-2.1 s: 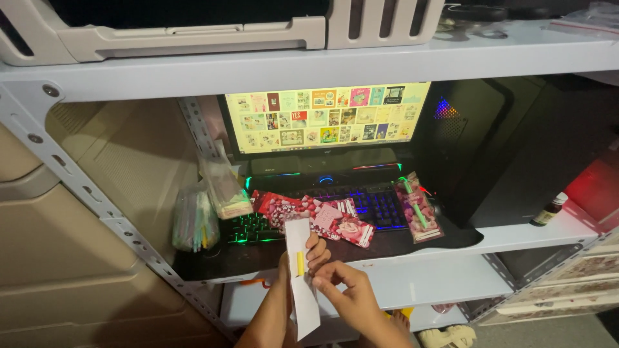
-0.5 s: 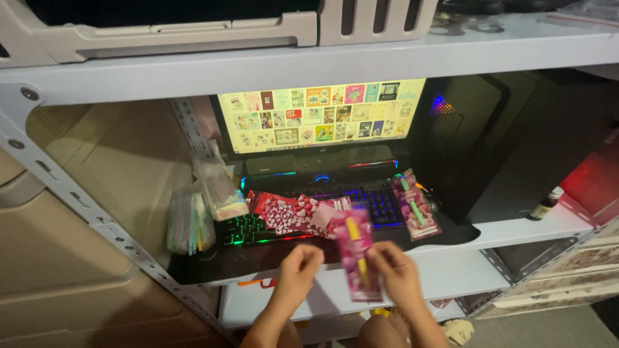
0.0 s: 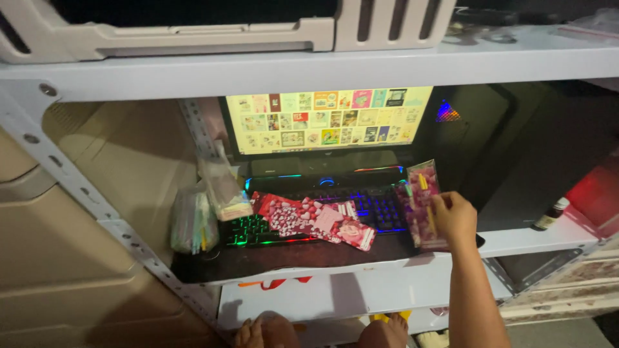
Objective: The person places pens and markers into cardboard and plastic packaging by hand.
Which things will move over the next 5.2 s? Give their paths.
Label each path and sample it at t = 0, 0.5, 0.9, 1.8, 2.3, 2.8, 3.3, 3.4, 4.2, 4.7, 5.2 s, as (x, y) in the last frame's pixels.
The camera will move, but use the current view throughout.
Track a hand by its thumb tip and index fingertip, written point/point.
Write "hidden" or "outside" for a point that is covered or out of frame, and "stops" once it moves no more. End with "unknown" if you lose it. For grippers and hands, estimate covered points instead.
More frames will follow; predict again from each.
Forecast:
mint blue pen: hidden hidden hidden (192, 253) (292, 256) (341, 252) (360, 261) (356, 264) (382, 241) (382, 239) (377, 239)
pink Valentine backing card: (340, 226) (340, 226) (340, 226) (341, 236) (322, 243) (321, 240) (334, 255) (333, 259) (332, 285) (334, 285) (334, 291)
right hand: (435, 198)/(435, 201) (386, 222)/(384, 213) (365, 239)/(365, 235) (367, 247)/(377, 230) (343, 254)/(348, 248) (345, 262)/(343, 271) (358, 254)/(355, 259) (353, 259)/(350, 264) (388, 239)/(381, 233) (388, 237)/(380, 229) (382, 234)/(376, 220)

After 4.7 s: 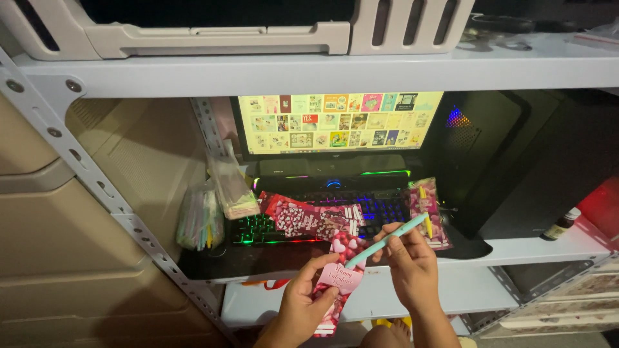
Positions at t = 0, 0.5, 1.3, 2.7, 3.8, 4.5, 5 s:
mint blue pen: (386, 241) (381, 240) (369, 244) (353, 264) (339, 281) (339, 286) (340, 286)
pink Valentine backing card: (339, 282) (340, 288) (345, 294) (339, 302) (335, 291) stops
left hand: (336, 291)/(339, 257) (338, 295)/(342, 257) (347, 298)/(347, 259) (337, 295)/(344, 256) (335, 280)/(340, 246) (337, 280)/(341, 246) (342, 285)/(341, 244)
right hand: (392, 239)/(385, 230) (387, 236)/(381, 221) (373, 239)/(372, 226) (360, 253)/(364, 219) (354, 252)/(349, 231) (355, 248)/(345, 240) (354, 251)/(344, 240)

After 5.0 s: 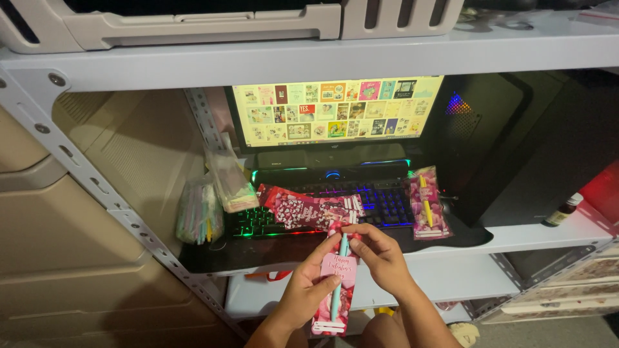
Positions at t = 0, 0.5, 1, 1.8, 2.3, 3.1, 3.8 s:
mint blue pen: (339, 276) (333, 274) (339, 261) (343, 259) (357, 257) (363, 259) (368, 257)
pink Valentine backing card: (336, 279) (331, 278) (337, 264) (341, 263) (354, 260) (361, 260) (366, 257)
clear plastic sleeve: hidden hidden hidden (233, 178) (309, 267) (323, 278) (325, 284)
left hand: (341, 275)/(339, 234) (322, 260)/(318, 232) (236, 209)/(240, 208) (249, 206)/(251, 206) (310, 249)/(309, 251) (319, 269)/(323, 254) (319, 267)/(312, 239)
right hand: (353, 241)/(343, 231) (329, 276)/(325, 263) (337, 266)/(334, 255) (340, 265)/(338, 254) (355, 268)/(347, 245) (361, 268)/(358, 245) (366, 265)/(361, 244)

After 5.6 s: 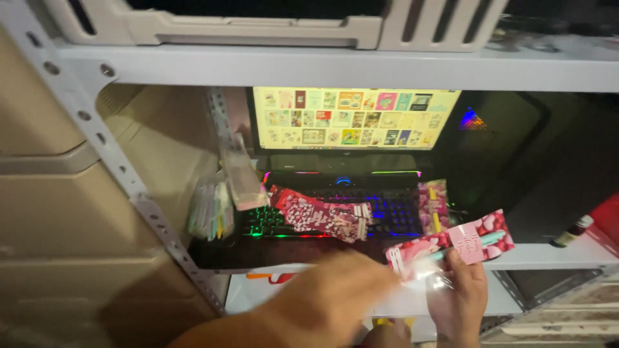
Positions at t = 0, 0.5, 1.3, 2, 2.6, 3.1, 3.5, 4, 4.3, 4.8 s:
mint blue pen: (460, 247) (446, 244) (408, 227) (399, 231) (391, 228) (373, 236) (376, 242) (364, 261) (345, 286) (335, 298)
pink Valentine backing card: (453, 246) (443, 243) (408, 227) (397, 232) (388, 233) (369, 241) (375, 241) (362, 261) (342, 288) (332, 300)
clear plastic sleeve: (426, 285) (359, 270) (361, 286) (348, 294) (347, 299) (340, 301) (339, 304) (340, 303) (334, 303) (330, 306)
left hand: (389, 310)/(384, 306) (346, 245)/(355, 247) (365, 260)/(356, 261) (359, 268)/(348, 263) (362, 268)/(348, 265) (363, 268)/(351, 261) (361, 266)/(353, 262) (367, 268)/(356, 258) (363, 257)/(352, 250) (363, 256)/(354, 249)
right hand: (452, 252)/(452, 235) (437, 245)/(441, 235) (403, 227)/(403, 227) (391, 234)/(394, 233) (384, 232)/(383, 227) (366, 247)/(365, 231) (391, 219)/(385, 234) (382, 227)/(380, 206) (366, 248)/(359, 234) (364, 255)/(355, 239)

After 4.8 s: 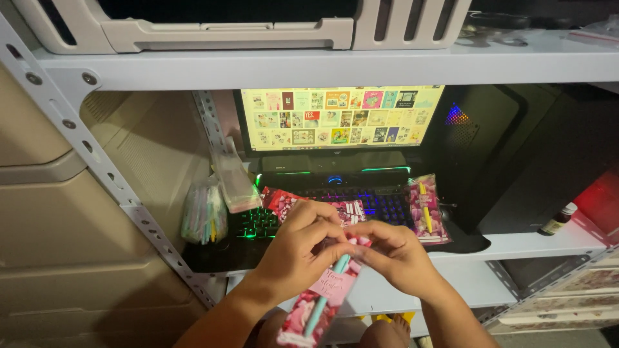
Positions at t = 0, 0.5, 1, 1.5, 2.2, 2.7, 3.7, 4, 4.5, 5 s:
mint blue pen: (327, 290) (337, 286) (360, 292) (355, 294) (359, 301) (359, 302) (344, 263) (346, 276) (345, 283) (343, 285)
pink Valentine backing card: (324, 292) (336, 280) (358, 293) (353, 294) (356, 301) (357, 301) (340, 262) (343, 278) (343, 287) (339, 290)
clear plastic sleeve: (322, 298) (334, 292) (357, 302) (353, 300) (356, 297) (357, 294) (342, 251) (343, 267) (343, 283) (339, 286)
left hand: (352, 248)/(343, 242) (357, 257)/(348, 246) (361, 263)/(353, 251) (354, 260)/(353, 252) (352, 247)/(349, 242) (353, 234)/(350, 237) (341, 211)/(333, 203) (341, 245)/(337, 240) (339, 252)/(346, 248) (333, 250)/(339, 257)
right hand: (354, 248)/(345, 232) (365, 253)/(365, 243) (376, 257)/(379, 250) (381, 255)/(376, 249) (382, 241)/(375, 241) (384, 230)/(373, 230) (359, 235)/(359, 236) (354, 241)/(355, 243) (355, 255)/(351, 256) (354, 255)/(351, 253)

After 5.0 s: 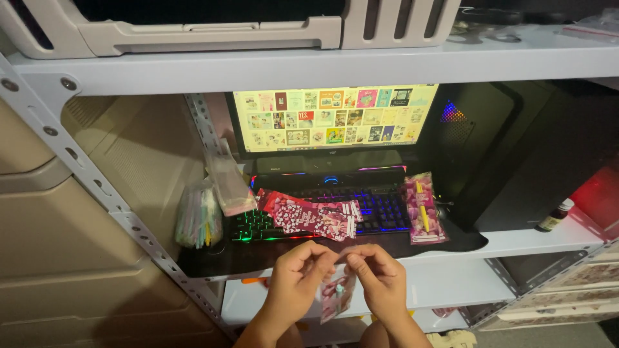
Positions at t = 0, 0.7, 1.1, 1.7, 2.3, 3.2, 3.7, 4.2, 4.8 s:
mint blue pen: (339, 290) (347, 294) (345, 293) (343, 292) (348, 281) (342, 294) hidden hidden hidden
pink Valentine backing card: (336, 295) (343, 296) (350, 299) (341, 291) (346, 280) (337, 297) (345, 303) (347, 294) (349, 306)
clear plastic sleeve: (336, 291) (343, 294) (351, 297) (341, 280) (346, 269) (338, 295) (346, 301) (347, 292) (349, 303)
left hand: (329, 254)/(335, 261) (350, 276)/(350, 271) (349, 280)/(347, 277) (337, 240)/(337, 245) (340, 267)/(342, 259) (337, 261)/(339, 259) (349, 276)/(349, 269) (348, 281)/(348, 276) (353, 287)/(352, 283)
right hand: (351, 258)/(348, 256) (348, 269)/(354, 269) (348, 273)/(352, 272) (355, 251)/(354, 250) (356, 245)/(359, 250) (343, 265)/(343, 265) (343, 275)/(347, 276) (346, 275)/(349, 273) (348, 278)/(350, 280)

